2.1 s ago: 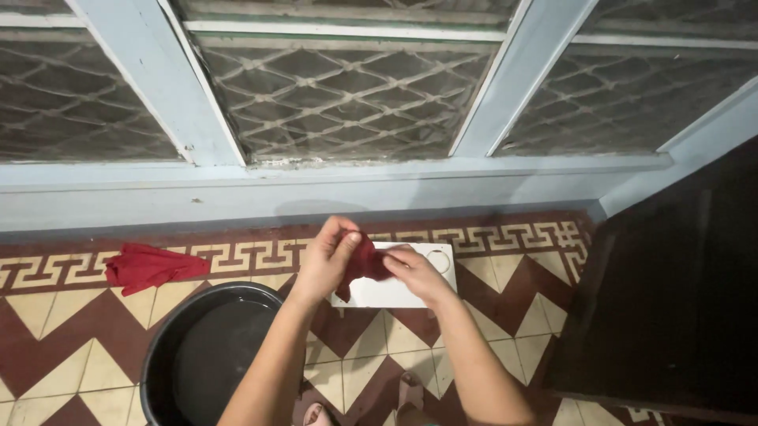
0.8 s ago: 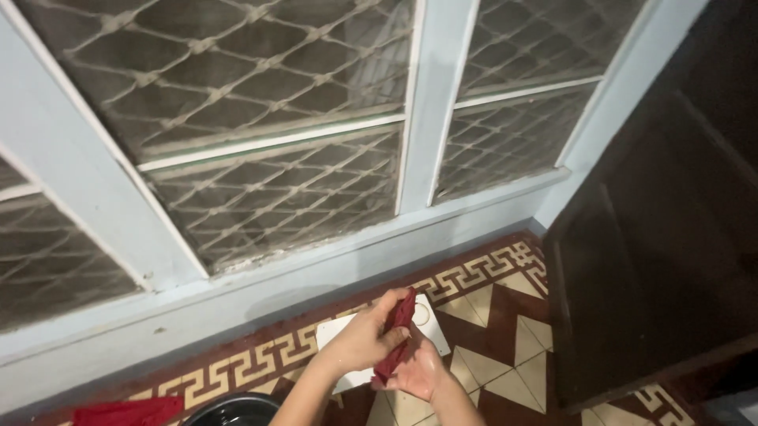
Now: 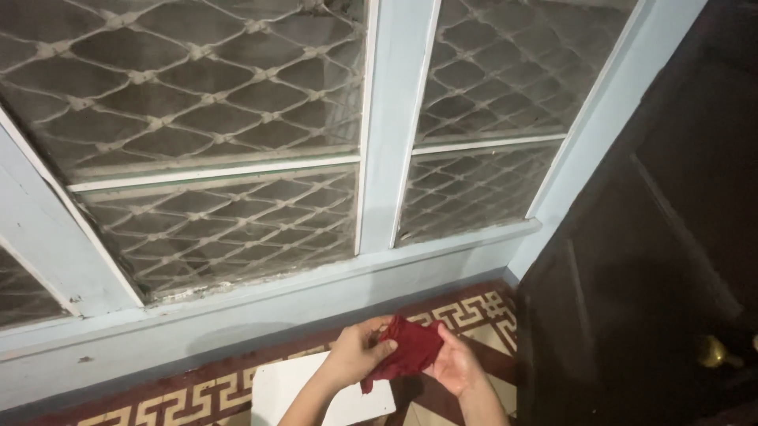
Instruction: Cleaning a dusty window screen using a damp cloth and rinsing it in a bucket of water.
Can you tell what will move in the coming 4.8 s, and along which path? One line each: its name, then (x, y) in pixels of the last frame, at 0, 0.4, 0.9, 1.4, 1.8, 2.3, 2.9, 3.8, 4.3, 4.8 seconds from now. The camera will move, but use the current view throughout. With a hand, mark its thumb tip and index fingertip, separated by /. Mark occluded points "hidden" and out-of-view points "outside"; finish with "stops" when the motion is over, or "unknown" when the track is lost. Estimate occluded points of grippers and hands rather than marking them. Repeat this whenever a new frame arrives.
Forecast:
dark red cloth: (407, 348) (438, 334) (415, 267) (419, 214) (399, 131) (389, 117) (378, 102) (374, 154) (429, 33) outside
left hand: (392, 344)/(397, 324) (416, 311)/(426, 310) (440, 289)/(428, 266) (410, 193)/(398, 188) (399, 156)/(394, 150) (401, 108)/(399, 106) (388, 120)/(388, 119) (372, 175)/(371, 174) (397, 133)/(397, 113) (420, 94)/(423, 77)
right hand: (440, 325)/(415, 327) (466, 310)/(440, 316) (439, 272)/(416, 270) (418, 198)/(405, 193) (406, 134)/(395, 112) unknown

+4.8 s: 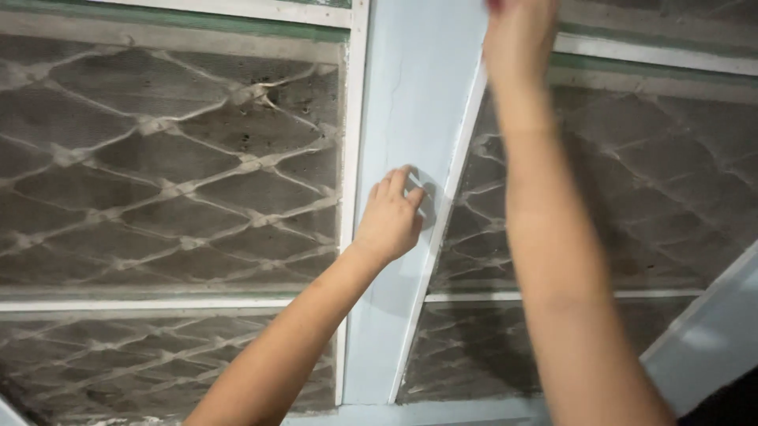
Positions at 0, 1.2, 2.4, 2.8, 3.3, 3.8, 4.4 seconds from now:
dark red cloth: (491, 5) hidden (423, 217) (483, 85) (447, 219) (443, 260) (403, 313)
left hand: (415, 218)/(421, 193) (409, 133)/(415, 93) (407, 236)/(408, 213) (398, 250)/(400, 229) (398, 295)/(400, 274) (394, 309)/(395, 292) (383, 333)/(385, 318)

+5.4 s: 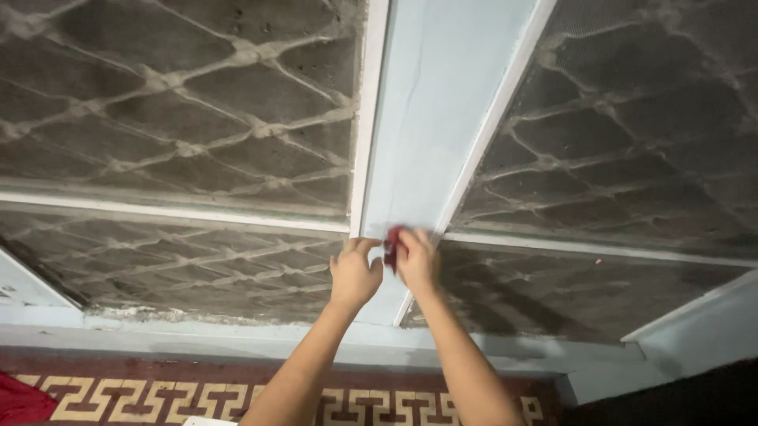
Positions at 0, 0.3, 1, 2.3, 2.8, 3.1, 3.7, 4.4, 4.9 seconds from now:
dark red cloth: (396, 243) (376, 179) (407, 175) (379, 261) (396, 250) (390, 251) (452, 238) (406, 296) (419, 288)
left hand: (377, 261)/(377, 243) (363, 258)/(361, 238) (354, 265)/(356, 246) (362, 293)/(364, 282) (358, 299)/(361, 290) (360, 301)/(360, 290) (378, 309)/(378, 298) (378, 301)/(377, 291) (399, 280)/(406, 279)
right hand: (397, 242)/(395, 232) (383, 194)/(380, 178) (405, 182)/(409, 169) (377, 267)/(380, 259) (387, 257)/(400, 248) (390, 258)/(393, 248) (442, 243)/(453, 236) (411, 293)/(409, 285) (423, 284)/(420, 273)

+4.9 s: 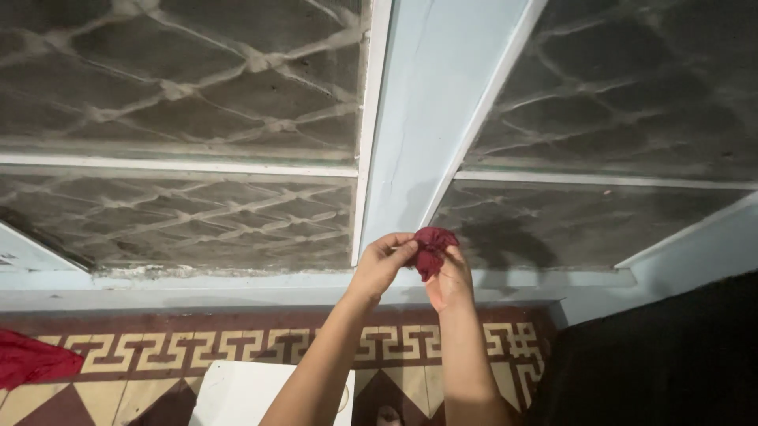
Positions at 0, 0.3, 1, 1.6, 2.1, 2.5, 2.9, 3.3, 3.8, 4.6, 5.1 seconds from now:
dark red cloth: (432, 248) (425, 264) (422, 331) (398, 414) outside outside outside outside outside outside outside
left hand: (411, 241)/(418, 239) (387, 248)/(392, 249) (385, 341)/(394, 283) (377, 405)/(384, 393) outside outside outside outside outside outside outside
right hand: (436, 243)/(431, 231) (457, 262)/(454, 240) (448, 305)/(444, 269) (477, 366)/(457, 341) outside/(484, 407) outside outside outside outside outside outside

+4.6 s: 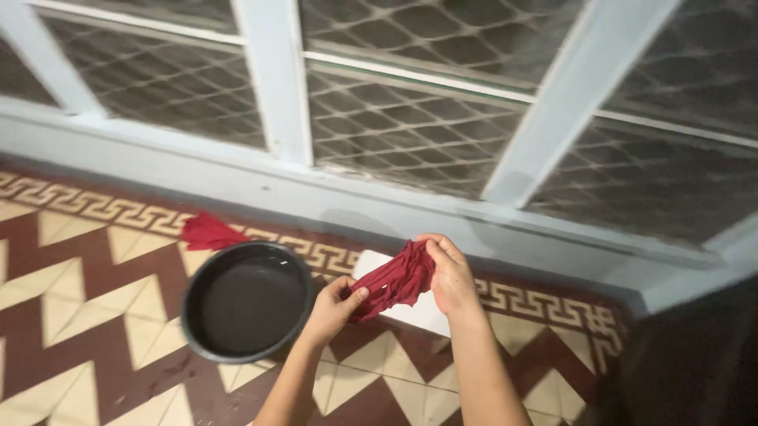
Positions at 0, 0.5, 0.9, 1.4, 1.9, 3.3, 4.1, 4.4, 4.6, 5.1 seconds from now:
dark red cloth: (394, 280) (313, 298) (281, 299) (273, 292) (274, 312) hidden hidden hidden (287, 320) hidden
left hand: (365, 289)/(363, 291) (276, 304)/(279, 304) (240, 308)/(240, 300) (229, 312)/(241, 307) (246, 323)/(251, 308) (282, 302)/(292, 310) (280, 334)/(286, 322) (277, 303)/(292, 311) (279, 304)/(290, 310) (281, 299)/(278, 296)
right hand: (431, 240)/(420, 239) (354, 254)/(344, 255) (317, 257)/(309, 259) (296, 258)/(289, 261) (295, 296)/(288, 297) (261, 300)/(269, 312) (313, 315)/(320, 314) (282, 319)/(283, 315) (285, 313)/(284, 313) (297, 301)/(283, 304)

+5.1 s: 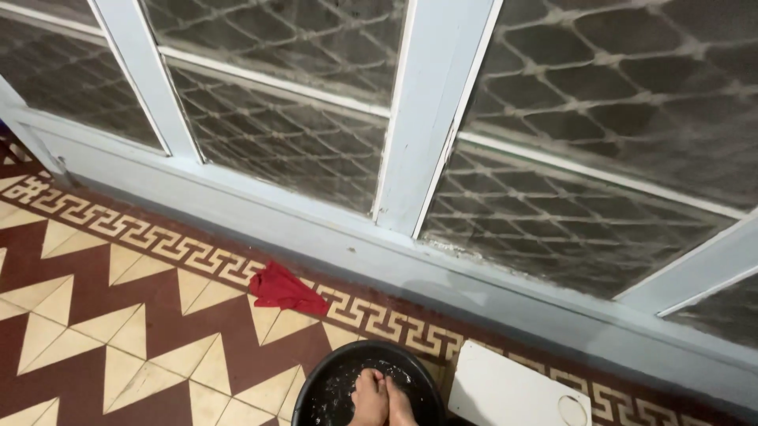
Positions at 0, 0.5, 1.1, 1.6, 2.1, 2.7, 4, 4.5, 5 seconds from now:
dark red cloth: hidden hidden (388, 361) (393, 327) (399, 299) (430, 319) (341, 276) (459, 241) (480, 42)
left hand: (384, 378)/(379, 373) (379, 352)/(378, 353) (382, 352)/(378, 346) (365, 331)/(355, 330) (352, 297)/(346, 301) (427, 316)/(425, 288) (313, 264)/(311, 254) (336, 194)/(343, 198) (381, 113)/(387, 120)
right hand: (391, 374)/(374, 375) (384, 350)/(379, 355) (393, 347)/(392, 345) (431, 305)/(436, 301) (449, 279)/(454, 272) (428, 288)/(422, 292) (382, 285)/(358, 264) (492, 249)/(477, 208) (506, 23)/(505, 6)

